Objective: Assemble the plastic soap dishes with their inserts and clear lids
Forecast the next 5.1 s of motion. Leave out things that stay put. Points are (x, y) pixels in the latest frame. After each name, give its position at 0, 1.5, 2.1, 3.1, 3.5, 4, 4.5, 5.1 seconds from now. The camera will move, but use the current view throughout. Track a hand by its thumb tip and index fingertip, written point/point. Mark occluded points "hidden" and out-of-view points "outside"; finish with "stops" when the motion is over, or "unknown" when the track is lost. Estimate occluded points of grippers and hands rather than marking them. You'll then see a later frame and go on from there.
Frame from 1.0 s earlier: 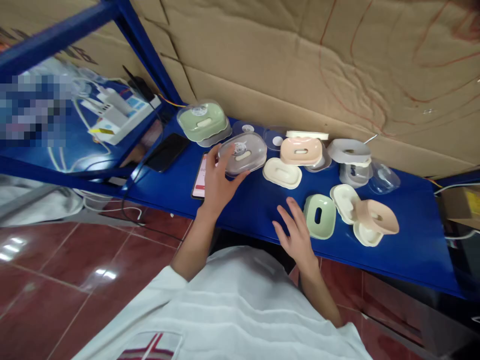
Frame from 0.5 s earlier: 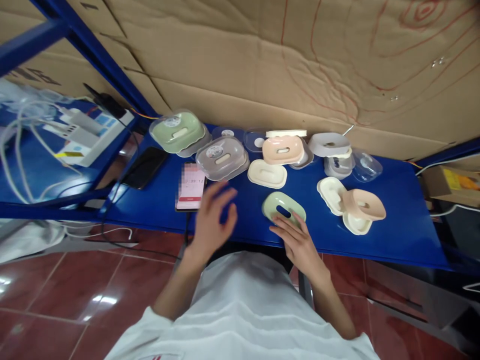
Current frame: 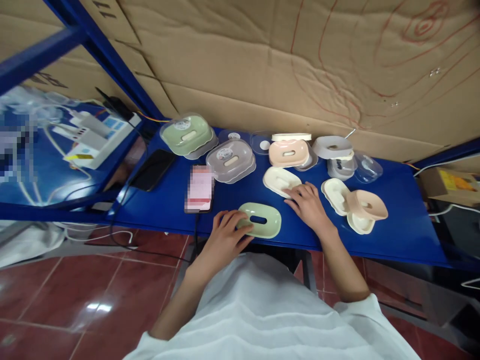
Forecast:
green slotted soap dish: (259, 220) (266, 208) (264, 207) (265, 208) (265, 210) (154, 200) (159, 197) (158, 196)
clear lid with sticker: (367, 168) (367, 168) hidden (264, 204) (266, 206) (148, 198) (154, 195) (154, 194)
peach slotted soap dish: (367, 205) (363, 197) (362, 190) stops
left hand: (250, 234)/(253, 228) (260, 224)/(263, 218) (259, 223)/(262, 217) (259, 224)/(256, 198) (261, 225)/(261, 202) (176, 216)/(136, 203) (177, 212)/(141, 199) (210, 214)/(196, 198)
right hand: (288, 199)/(283, 190) (352, 203)/(356, 195) unknown

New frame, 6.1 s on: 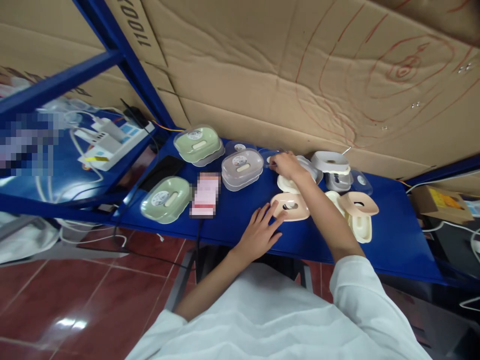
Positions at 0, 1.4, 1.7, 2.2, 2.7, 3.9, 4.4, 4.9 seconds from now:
peach slotted soap dish: (289, 207) (291, 202) (291, 202) (291, 202) (291, 202) (287, 214) (283, 210) (288, 226)
cream soap dish insert: (287, 184) (287, 184) (287, 184) (276, 177) (281, 172) (308, 246) (298, 239) (286, 242)
clear lid with sticker: (271, 160) (250, 214) (252, 214) (252, 219) (243, 216) (249, 203) stops
clear lid with sticker: (240, 147) hidden (258, 149) (268, 156) stops
left hand: (279, 233)/(287, 215) (250, 232)/(257, 224) (250, 233)/(256, 225) (250, 235)/(253, 222) (238, 234)/(236, 219) (271, 226)/(277, 222) (275, 231)/(274, 225) (274, 242)/(276, 236)
right hand: (271, 164)/(271, 166) (260, 162)/(253, 151) (262, 160)/(256, 148) (273, 178)/(275, 173) (281, 180)/(279, 175) (316, 253)/(312, 242) (304, 241)/(315, 216) (296, 246)/(301, 222)

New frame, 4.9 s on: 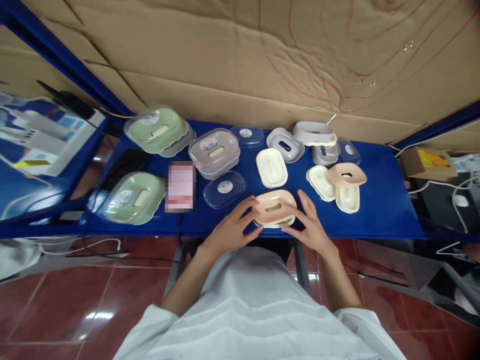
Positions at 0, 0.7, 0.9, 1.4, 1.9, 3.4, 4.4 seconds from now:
peach slotted soap dish: (274, 208) (262, 200) (258, 203) (257, 204) (256, 207) (257, 212) (197, 190)
clear lid with sticker: (224, 189) (223, 188) (229, 187) (255, 200) (256, 204) (257, 209) (193, 187)
left hand: (259, 226)/(261, 219) (228, 205)/(225, 188) (230, 209)/(228, 192) (250, 220)/(256, 205) (251, 224)/(256, 208) (253, 229)/(257, 205) (205, 211)/(185, 186)
right hand: (284, 226)/(287, 202) (275, 218)/(268, 207) (271, 220)/(265, 205) (271, 219)/(266, 203) (272, 222)/(268, 210) (267, 228)/(258, 212) (247, 176)/(243, 139)

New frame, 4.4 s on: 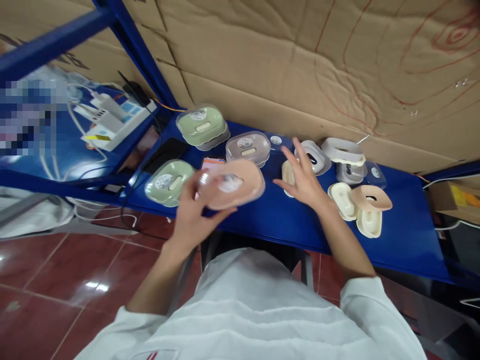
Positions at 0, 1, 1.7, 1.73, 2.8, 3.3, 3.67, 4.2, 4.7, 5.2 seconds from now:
grey soap dish with clear lid: (248, 147) (248, 147) (262, 164) (261, 164) (255, 161) stops
grey soap dish with clear lid: (253, 162) (253, 162) (267, 181) (266, 181) (254, 178) stops
peach slotted soap dish: (233, 185) hidden (240, 143) stops
cream soap dish insert: (289, 177) (289, 177) (289, 177) (289, 177) (294, 191) (289, 198) (288, 204) (284, 205) (279, 205) hidden
clear lid with sticker: (230, 182) hidden (242, 139) stops
clear lid with sticker: (277, 142) (278, 143) (287, 128) (294, 127) (255, 202) (248, 203) (248, 203) (251, 204) (253, 204) (264, 201)
grey slotted soap dish: (316, 157) (316, 157) (316, 157) (316, 157) (316, 157) (318, 182) (325, 193) (311, 191) (297, 197) (294, 203)
right hand: (275, 181)/(282, 146) (285, 146)/(274, 138) (284, 148)/(287, 127) (290, 149)/(294, 126) (302, 213)/(289, 204) (321, 199)/(316, 194) (343, 202)/(341, 191) (302, 210)/(301, 198) (295, 221)/(291, 207) (294, 224)/(293, 208)

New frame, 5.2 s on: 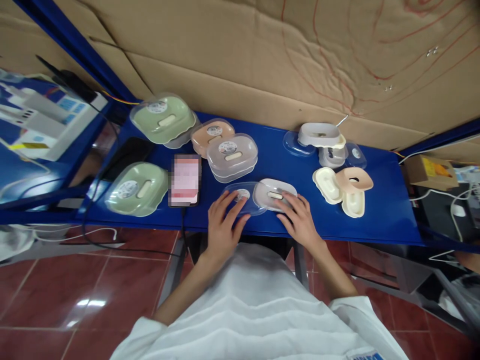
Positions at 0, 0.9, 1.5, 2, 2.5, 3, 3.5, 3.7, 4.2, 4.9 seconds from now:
clear lid with sticker: (245, 198) (276, 193) (284, 156) (252, 127) stops
grey slotted soap dish: (275, 196) (281, 197) (284, 160) (254, 134) stops
grey slotted soap dish: (319, 134) (319, 134) (319, 134) (313, 143) (260, 196) (248, 195) (265, 188) (267, 188) (261, 195) (263, 199)
cream soap dish insert: (338, 142) (338, 142) (338, 142) (338, 142) (327, 138) (286, 186) (271, 203) (269, 203) hidden hidden
clear lid with sticker: (298, 144) (298, 144) (298, 144) (298, 144) (298, 144) (298, 144) (298, 144) (298, 144) (300, 142) (264, 196)
left hand: (246, 214)/(248, 197) (270, 211)/(278, 201) (236, 194)/(237, 183) (258, 211)/(262, 202) (253, 213)/(258, 205) (241, 214)/(246, 204) (256, 208)/(262, 199) (259, 204)/(265, 196) (251, 213)/(257, 205) (256, 213)/(250, 182)
right hand: (281, 215)/(278, 200) (288, 214)/(287, 198) (289, 179)/(289, 161) (302, 160)/(299, 150) (324, 149)/(322, 141) (291, 204)/(282, 194) (280, 212)/(288, 188) (279, 210)/(275, 194) (294, 160)/(299, 143) (266, 216)/(256, 201)

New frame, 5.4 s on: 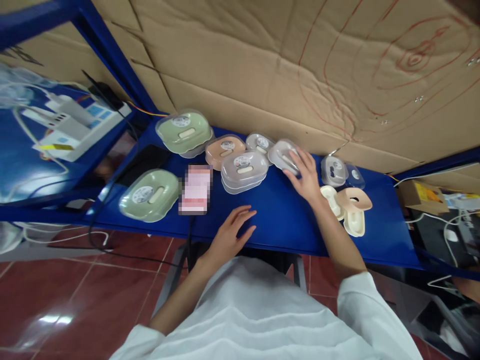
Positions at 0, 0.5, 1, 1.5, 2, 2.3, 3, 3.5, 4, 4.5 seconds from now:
grey slotted soap dish: (287, 157) (267, 142) stops
clear lid with sticker: (288, 153) (269, 136) stops
cream soap dish insert: (332, 202) (327, 198) (269, 209) (265, 212) (276, 216) hidden hidden hidden hidden hidden
peach slotted soap dish: (354, 199) (354, 199) (348, 198) (311, 211) (322, 211) (276, 211) (288, 186) (279, 212) (277, 215) (273, 217)
clear lid with sticker: (335, 169) (335, 169) (335, 169) (335, 169) (335, 169) (335, 169) (335, 169) (337, 171) (288, 212) (278, 216)
left hand: (253, 227)/(257, 212) (258, 231)/(264, 223) (261, 229)/(269, 223) (252, 229)/(261, 222) (261, 232)/(268, 223) (261, 228)/(271, 214) (257, 228)/(266, 215) (267, 228)/(272, 223) (266, 228)/(268, 203) (264, 230)/(267, 204)
right hand: (284, 172)/(287, 153) (303, 197)/(318, 181) (334, 200)/(336, 194) (303, 219)/(303, 204) (315, 225)/(312, 213) (274, 232)/(268, 220) (288, 198)/(281, 189) (332, 178)/(346, 169) (292, 232)/(293, 209) (276, 238)/(272, 219)

